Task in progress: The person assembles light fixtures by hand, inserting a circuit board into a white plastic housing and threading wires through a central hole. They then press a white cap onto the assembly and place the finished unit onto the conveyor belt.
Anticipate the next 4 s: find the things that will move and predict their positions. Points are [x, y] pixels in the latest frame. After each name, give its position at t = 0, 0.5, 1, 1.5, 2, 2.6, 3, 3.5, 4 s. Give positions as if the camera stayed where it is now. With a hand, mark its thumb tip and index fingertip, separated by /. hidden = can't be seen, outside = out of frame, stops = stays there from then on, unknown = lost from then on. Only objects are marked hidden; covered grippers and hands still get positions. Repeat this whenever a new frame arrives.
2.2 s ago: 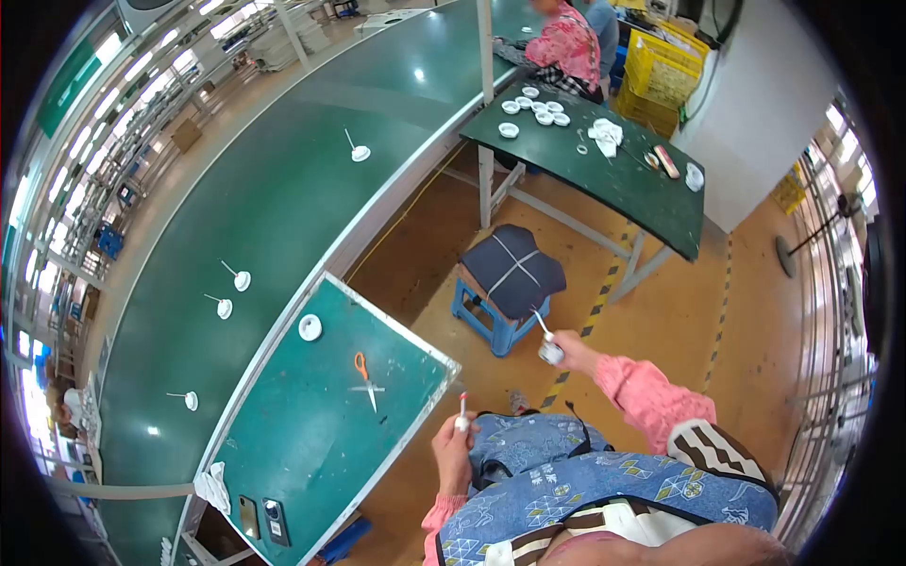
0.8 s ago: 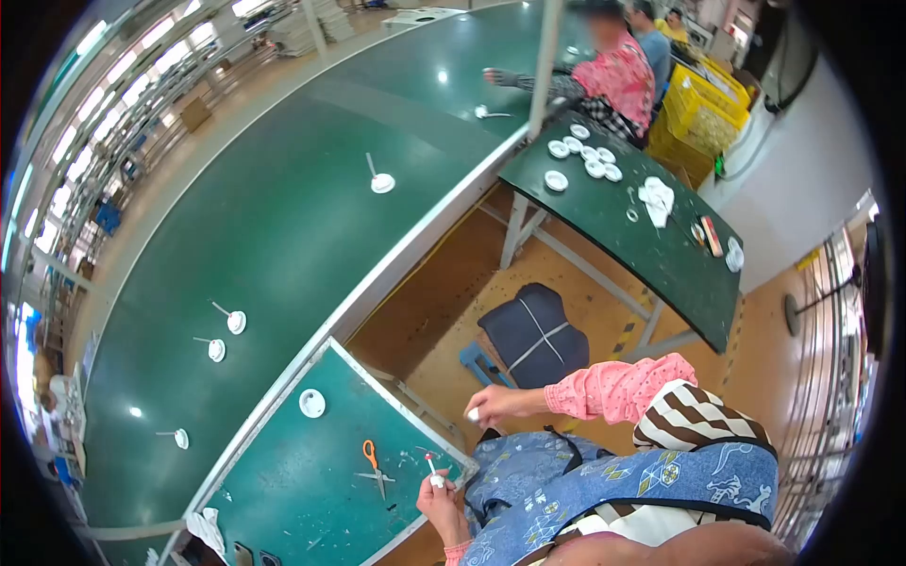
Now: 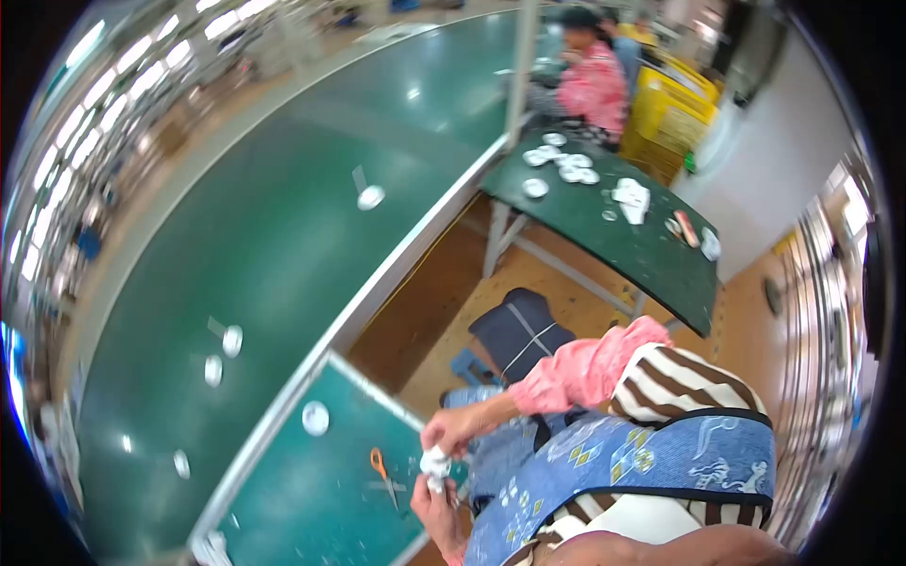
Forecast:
circuit board with white wire: [435, 463] [392, 416] [378, 211] [381, 201] [406, 226] [434, 226] [431, 227] [429, 197] [398, 203]
round white plastic housing: [316, 417] [316, 417] [316, 417] [316, 417] [316, 417] [316, 417] [320, 381] [366, 255] [368, 255]
left hand: [436, 473]/[445, 472] [392, 430]/[393, 423] [389, 248]/[391, 247] [374, 271]/[365, 263] [415, 279]/[404, 269] [346, 400]/[328, 408] [332, 374]/[305, 387] [364, 274]/[358, 238] [381, 261]/[353, 252]
right hand: [438, 459]/[434, 459] [389, 410]/[388, 415] [370, 197]/[370, 204] [377, 196]/[377, 200] [401, 220]/[402, 224] [434, 220]/[430, 225] [430, 220]/[429, 224] [431, 192]/[426, 194] [397, 198]/[397, 200]

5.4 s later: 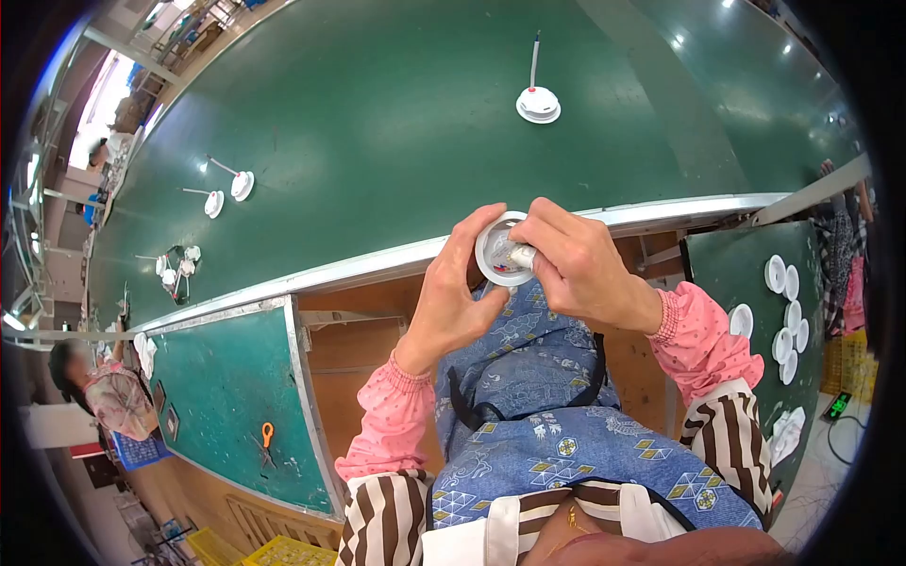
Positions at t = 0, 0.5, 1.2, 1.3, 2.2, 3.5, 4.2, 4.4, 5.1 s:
circuit board with white wire: [505, 250] [520, 261] [563, 334] [564, 335] [539, 313] [534, 326] [526, 342] stops
round white plastic housing: [508, 249] [523, 263] [549, 336] [553, 339] [534, 310] [536, 325] [527, 340] stops
left hand: [501, 287]/[499, 207] [511, 291]/[518, 280] [519, 352]/[528, 350] [520, 356]/[533, 351] [528, 334]/[514, 289] [524, 325]/[524, 303] [510, 340]/[512, 315] [515, 330]/[519, 307] [508, 332]/[508, 306]
right hand: [542, 257]/[526, 241] [560, 274]/[548, 260] [558, 360]/[532, 324] [562, 363]/[535, 326] [562, 326]/[542, 282] [554, 320]/[541, 298] [542, 331]/[531, 313] [542, 324]/[535, 308] [531, 321]/[524, 312]

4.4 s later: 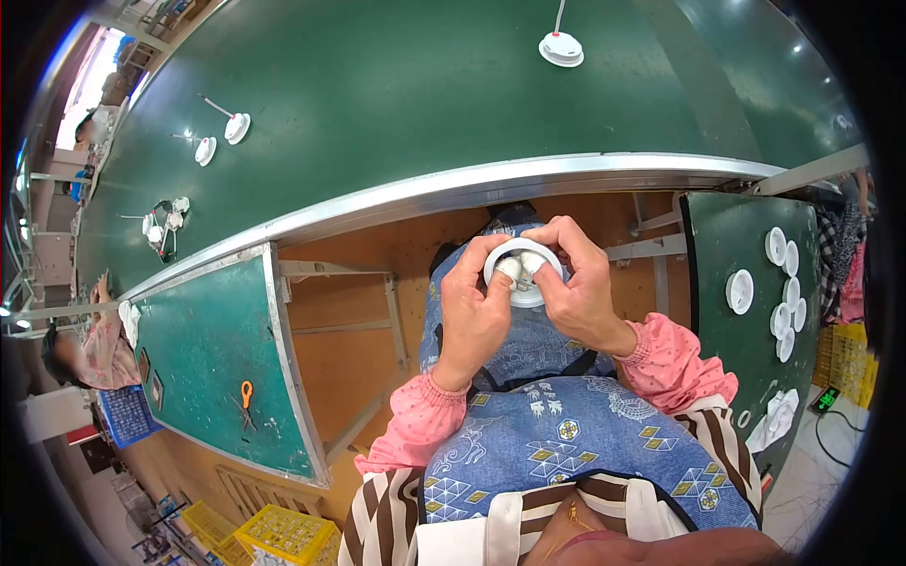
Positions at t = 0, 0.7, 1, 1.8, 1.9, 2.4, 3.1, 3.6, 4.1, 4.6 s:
circuit board with white wire: [522, 275] [516, 274] [519, 265] [514, 248] [512, 250] [516, 265] [498, 251] [500, 253] [499, 226] [531, 255]
round white plastic housing: [522, 273] [518, 275] [519, 268] [514, 252] [512, 254] [517, 268] [496, 248] [496, 252] [497, 225] [531, 248]
left hand: [509, 268]/[513, 244] [502, 268]/[502, 239] [505, 258]/[508, 231] [501, 248]/[501, 223] [499, 251]/[499, 224] [502, 259]/[504, 231] [481, 260]/[478, 217] [489, 258]/[487, 230] [468, 261]/[450, 211] [488, 266]/[496, 249]
right hand: [539, 260]/[531, 241] [527, 257]/[520, 245] [529, 248]/[523, 238] [526, 240]/[516, 225] [525, 240]/[513, 226] [526, 250]/[516, 239] [518, 240]/[503, 214] [511, 245]/[502, 227] [515, 225]/[504, 205] [541, 251]/[510, 202]

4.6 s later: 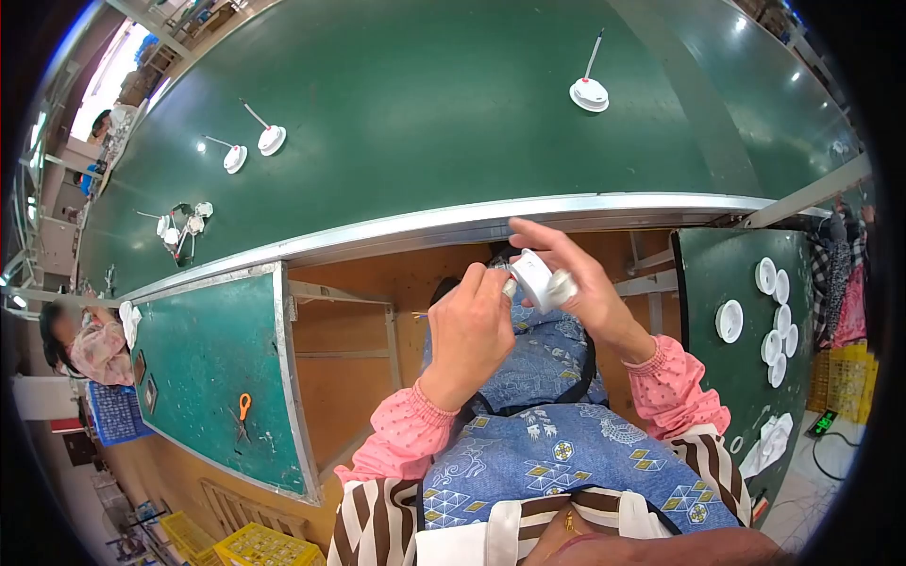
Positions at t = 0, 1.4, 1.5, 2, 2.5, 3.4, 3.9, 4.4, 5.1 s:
round white plastic housing: [535, 280] [546, 115] stops
bunch of wired circuit boards: [187, 228] [187, 228] [187, 228] [187, 228] [187, 228] [236, 207] [217, 193] [191, 206] [222, 192]
left hand: [498, 292]/[507, 277] [495, 133]/[493, 120] [503, 104]/[510, 79] [261, 240]/[251, 228] [214, 204]/[206, 203] [220, 222]/[204, 208] [224, 194]/[222, 186] [194, 215]/[191, 214] [230, 190]/[221, 190]
right hand: [549, 277]/[521, 234] [580, 239]/[564, 224] [578, 243]/[565, 231] [497, 268]/[486, 264] [458, 273]/[450, 270] [507, 285]/[496, 282] [518, 279]/[511, 278] [515, 282]/[507, 278] [503, 283]/[493, 278]

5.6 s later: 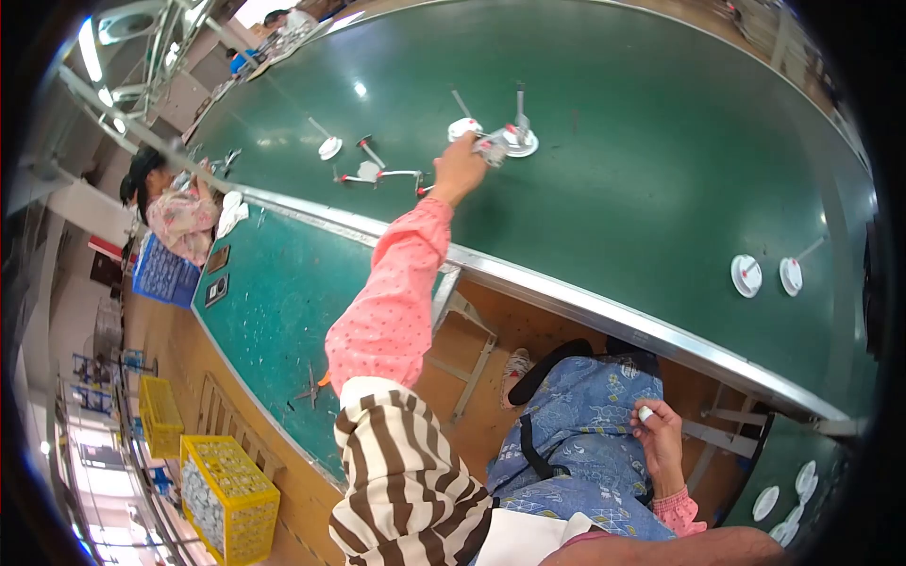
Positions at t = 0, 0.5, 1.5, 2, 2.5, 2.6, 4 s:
bunch of wired circuit boards: [486, 147] [587, 103] [856, 357] hidden hidden hidden hidden
circuit board with white wire: hidden [585, 217] [796, 441] [772, 470] [781, 468] [771, 464] [750, 503]
left hand: [477, 153]/[477, 138] [561, 98]/[568, 108] [829, 347]/[826, 354] [828, 343]/[837, 327] [758, 476]/[761, 471] [748, 478]/[751, 474] [708, 469]/[716, 467]
right hand: [644, 413]/[639, 406] [656, 428]/[651, 421] [783, 445]/[782, 433] [757, 480]/[758, 467] [741, 484]/[785, 465] [732, 489]/[780, 463] [767, 503]/[757, 499]

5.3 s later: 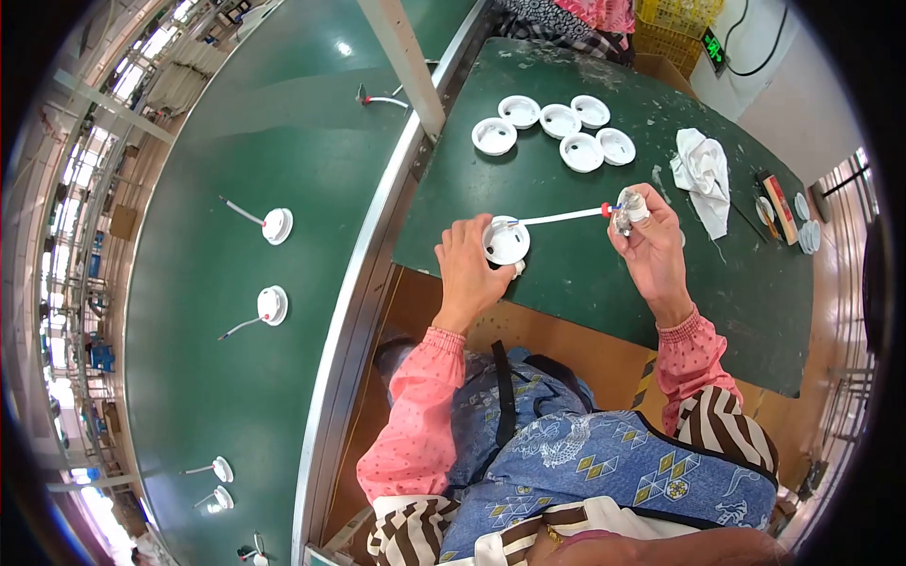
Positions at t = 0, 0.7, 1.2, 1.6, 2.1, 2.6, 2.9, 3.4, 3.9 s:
circuit board with white wire: [624, 212] [493, 309] [427, 353] [431, 364] [446, 374] [439, 391] [435, 412] [410, 415] hidden
round white plastic housing: [505, 241] [455, 299] [429, 344] [432, 357] [440, 360] [433, 393] [427, 421] [411, 421] [387, 428]
left hand: [508, 267]/[487, 217] [465, 325]/[427, 277] [451, 359]/[397, 329] [449, 380]/[399, 329] [441, 384]/[443, 376] [430, 416]/[432, 412] [420, 439]/[428, 436] [415, 435]/[421, 430] [408, 449]/[409, 437]
right hand: [635, 204]/[624, 201] [500, 303]/[495, 299] [443, 350]/[436, 345] [444, 359]/[438, 356] [459, 367]/[448, 367] [454, 417]/[398, 405] [445, 440]/[405, 425] [401, 441]/[393, 415] [384, 436]/[372, 429]

